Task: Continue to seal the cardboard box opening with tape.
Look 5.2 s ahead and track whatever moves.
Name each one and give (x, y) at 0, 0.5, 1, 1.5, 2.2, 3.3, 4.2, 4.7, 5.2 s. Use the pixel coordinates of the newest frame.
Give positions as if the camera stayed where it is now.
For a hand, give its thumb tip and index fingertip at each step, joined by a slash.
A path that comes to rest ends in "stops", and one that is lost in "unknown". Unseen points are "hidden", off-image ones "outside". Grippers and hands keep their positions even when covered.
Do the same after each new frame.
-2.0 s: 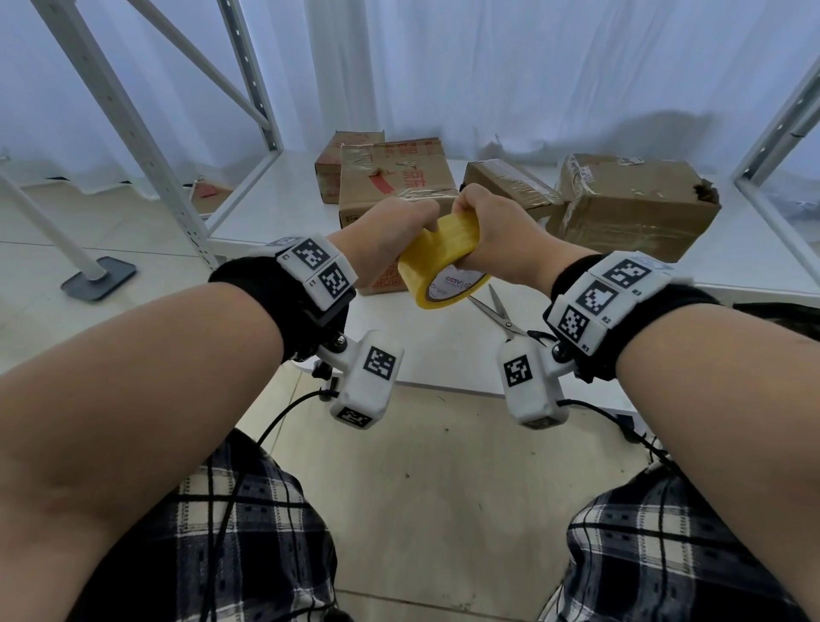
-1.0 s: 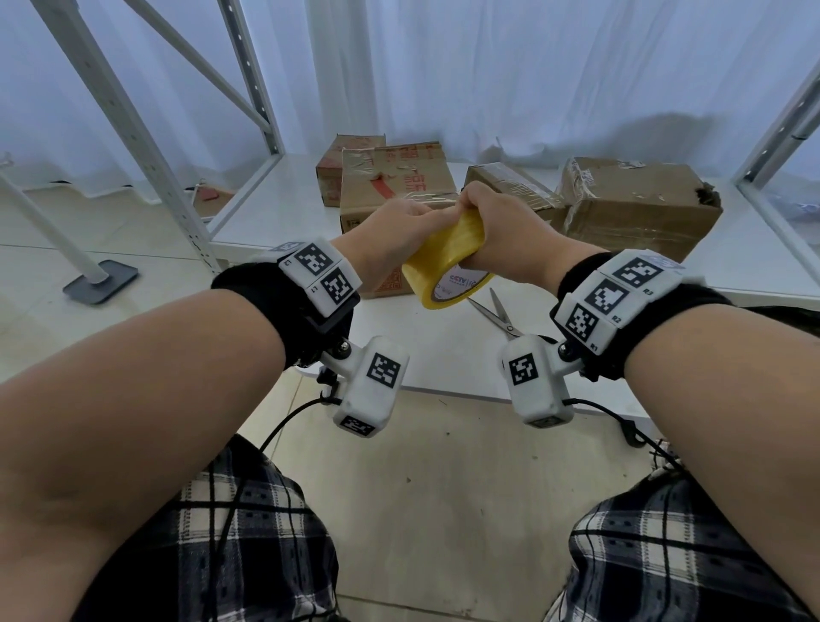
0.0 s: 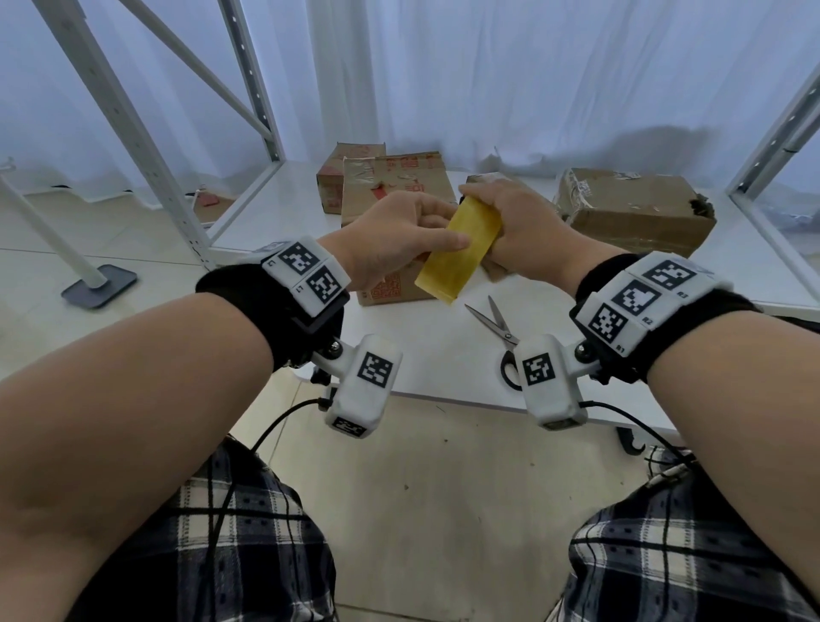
yellow tape roll: (459, 249) (443, 227) (448, 226) (439, 219) (445, 216) (438, 223) (443, 217) (409, 253) (416, 285)
left hand: (469, 242)/(474, 223) (463, 203)/(459, 193) (468, 215)/(461, 201) (458, 208)/(452, 197) (459, 220)/(460, 191) (456, 209)/(454, 199) (455, 201)/(450, 155) (432, 211)/(435, 189) (449, 244)/(453, 221)
right hand: (471, 238)/(462, 185) (481, 208)/(446, 172) (468, 185)/(468, 181) (460, 185)/(455, 174) (473, 180)/(470, 185) (469, 174)/(473, 179) (494, 167)/(492, 173) (472, 171)/(487, 177) (483, 203)/(494, 211)

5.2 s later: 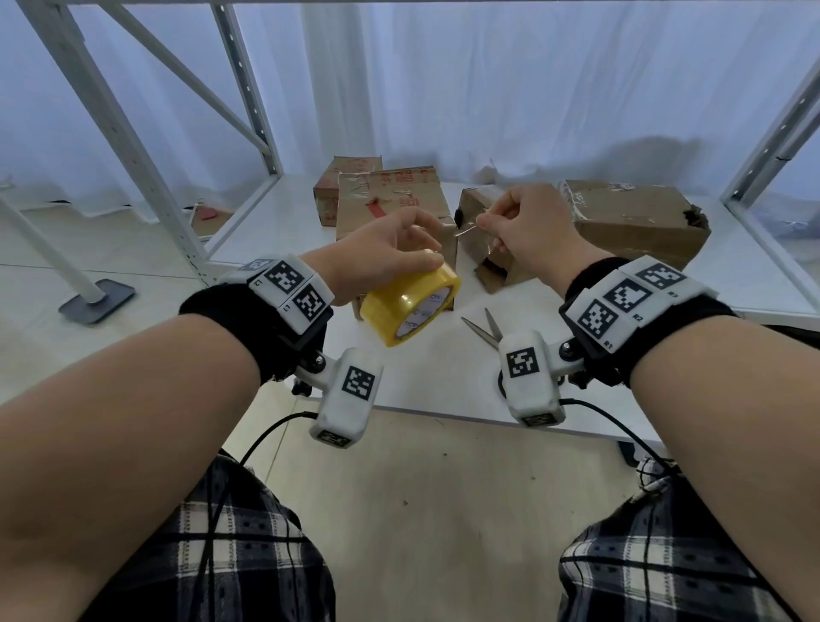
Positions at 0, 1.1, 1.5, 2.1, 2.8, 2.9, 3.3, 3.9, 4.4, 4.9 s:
yellow tape roll: (410, 301) (406, 302) (412, 293) (403, 297) (405, 294) (386, 314) (406, 319) (406, 321) (402, 331) (420, 361)
left hand: (442, 260)/(446, 237) (436, 259)/(425, 233) (440, 255)/(427, 216) (431, 256)/(416, 225) (432, 260)/(421, 235) (417, 264)/(413, 240) (442, 273)/(437, 245) (444, 280)/(456, 270) (449, 289)/(472, 275) (455, 324)/(465, 317)
right hand: (476, 218)/(487, 226) (451, 208)/(457, 209) (462, 193)/(466, 197) (436, 204)/(439, 204) (448, 189)/(452, 191) (453, 178)/(457, 183) (486, 186)/(488, 188) (494, 196)/(497, 197) (491, 246)/(493, 220) (514, 287)/(513, 254)

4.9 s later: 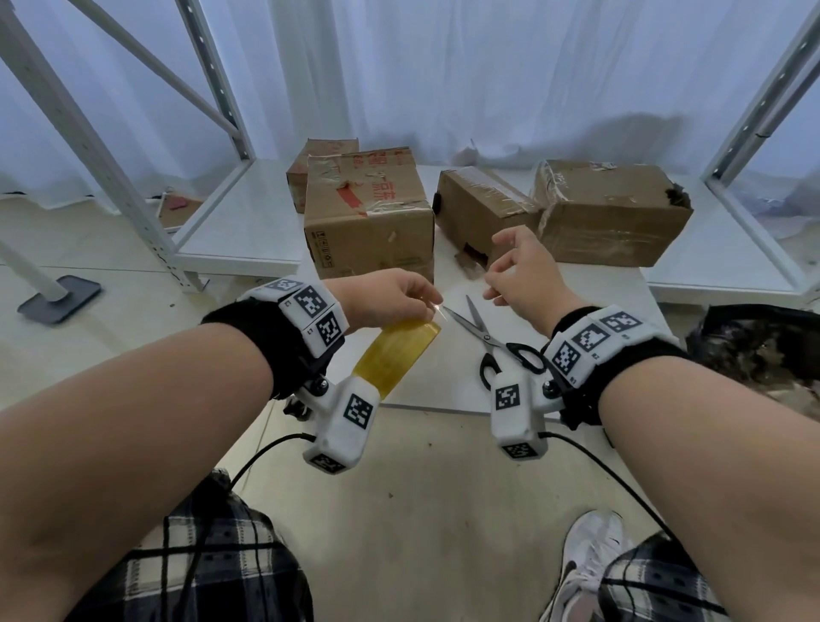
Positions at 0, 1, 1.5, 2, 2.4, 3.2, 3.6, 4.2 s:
yellow tape roll: (397, 354) (397, 317) (388, 277) (370, 290) (368, 298) (392, 326) (385, 328) (367, 334)
black-handled scissors: (491, 341) (494, 343) (501, 264) (480, 277) (509, 251) (494, 313) (488, 339) (488, 339)
left hand: (432, 315)/(443, 307) (410, 265)/(441, 246) (396, 209)/(419, 193) (376, 233)/(407, 211) (378, 238)/(412, 223) (416, 277)/(448, 273) (417, 285)/(448, 278) (398, 285)/(428, 276)
right hand: (493, 273)/(492, 239) (502, 360)/(512, 329) (491, 290)/(492, 279) (477, 302)/(481, 294) (484, 266)/(497, 265) (445, 259)/(422, 310) (424, 294)/(427, 299) (472, 252)/(467, 263)

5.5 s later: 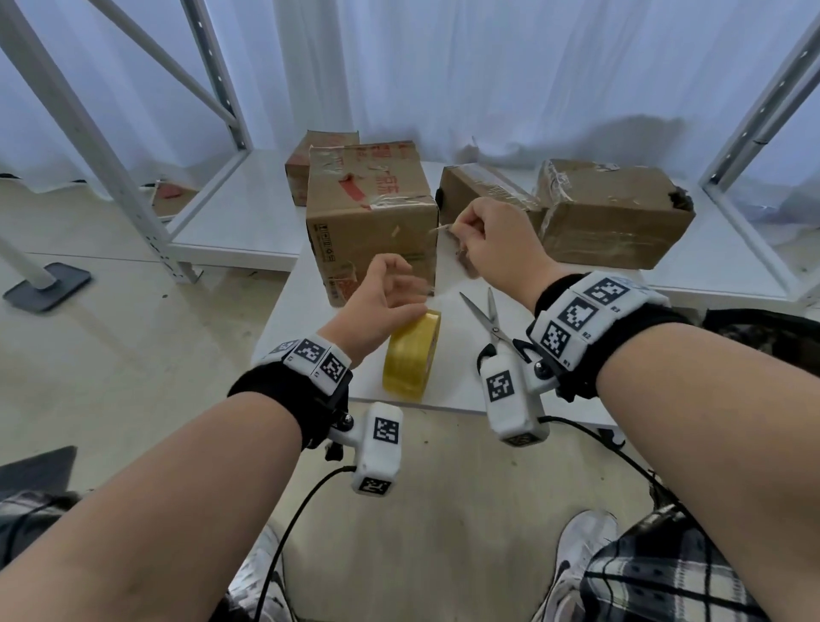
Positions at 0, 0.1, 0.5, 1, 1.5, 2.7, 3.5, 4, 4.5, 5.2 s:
black-handled scissors: (497, 335) (497, 335) (497, 335) (497, 335) (496, 346) (501, 336) (507, 324) (518, 314) (520, 340) (514, 362)
strip of clear tape: hidden hidden hidden hidden hidden hidden hidden (429, 268) (418, 266) (409, 263)
left hand: (423, 309)/(414, 275) (425, 311)/(425, 286) (424, 311)/(441, 280) (425, 314)/(448, 277) (422, 316)/(443, 277) (420, 319)/(445, 280) (423, 319)/(446, 277) (424, 321)/(442, 264) (427, 316)/(434, 259) (429, 314)/(431, 259)
right hand: (456, 221)/(455, 232) (460, 222)/(457, 231) (453, 224)/(451, 233) (496, 297)/(501, 288) (500, 366)/(513, 333) (478, 345)/(491, 340) (494, 345)/(502, 331) (501, 339)/(516, 323) (523, 350)/(540, 346) (434, 302)/(439, 309)

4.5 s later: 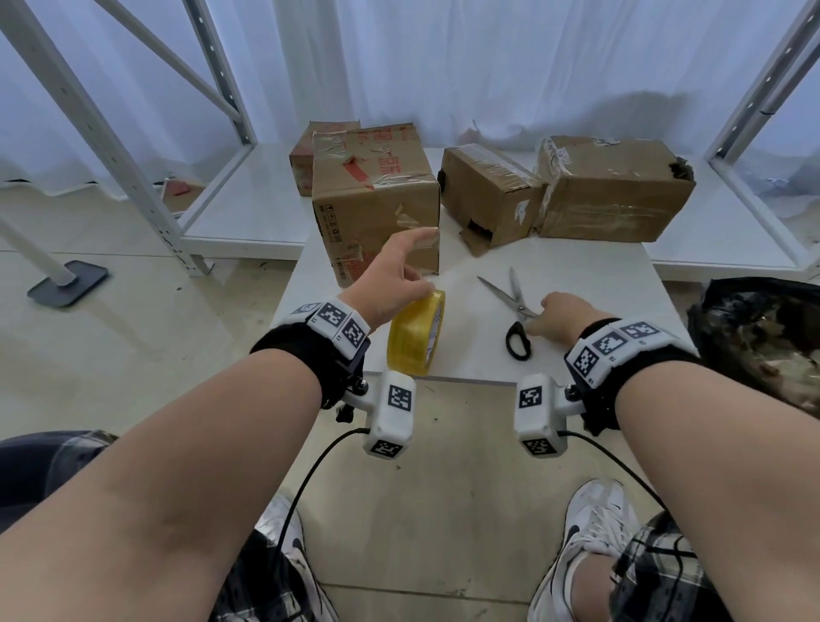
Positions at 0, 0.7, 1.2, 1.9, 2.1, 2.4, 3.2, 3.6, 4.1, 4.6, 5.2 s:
yellow tape roll: (415, 331) (414, 333) (412, 333) (416, 320) (425, 308) (440, 293) (457, 309) (466, 307) stops
black-handled scissors: (523, 310) (513, 292) stops
strip of clear tape: (422, 241) (412, 238) (406, 236) (402, 216) (389, 210) (405, 231) (411, 209) (443, 184) (423, 188) (419, 188) (414, 174)
left hand: (432, 289)/(437, 234) (433, 286)/(433, 234) (429, 287)/(430, 234) (441, 288)/(430, 209) (431, 292)/(417, 209) (437, 305)/(424, 220) (424, 226)/(433, 186) (424, 137)/(458, 157) (411, 115)/(441, 164) (410, 126)/(424, 181) (406, 186)/(399, 185)
right hand: (527, 321)/(544, 318) (438, 275)/(443, 281) (433, 280)/(441, 281) (448, 267)/(448, 269) (456, 263)/(458, 265) (467, 262)/(469, 264) (478, 296)/(502, 268) (461, 163)/(456, 188) (426, 162)/(417, 188) (435, 177)/(437, 184) (428, 146)/(430, 150)

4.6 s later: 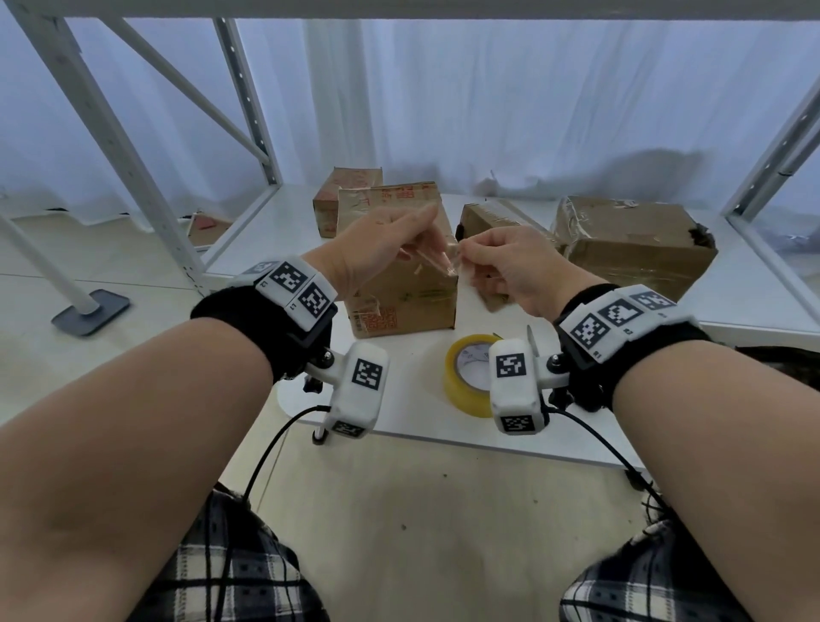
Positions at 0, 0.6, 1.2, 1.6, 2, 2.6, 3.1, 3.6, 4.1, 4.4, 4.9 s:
strip of clear tape: (441, 258) (436, 241) (432, 221) (431, 225) (432, 229) (430, 232) (429, 239) stops
left hand: (436, 204)/(447, 254) (428, 253)/(421, 252) (414, 211)/(411, 223) (419, 217)/(411, 236) (420, 219)/(411, 238) (420, 228)/(412, 242) (418, 231)/(408, 244) (433, 228)/(435, 213) (427, 246)/(415, 224) (419, 239)/(420, 230) (414, 245)/(412, 237)
right hand: (457, 246)/(459, 253) (451, 219)/(453, 222) (448, 206)/(452, 206) (439, 211)/(447, 215) (442, 215)/(451, 221) (438, 225)/(448, 229) (439, 227)/(457, 217) (436, 218)/(426, 206) (448, 254)/(453, 228) (456, 220)/(474, 260) (450, 234)/(451, 250)

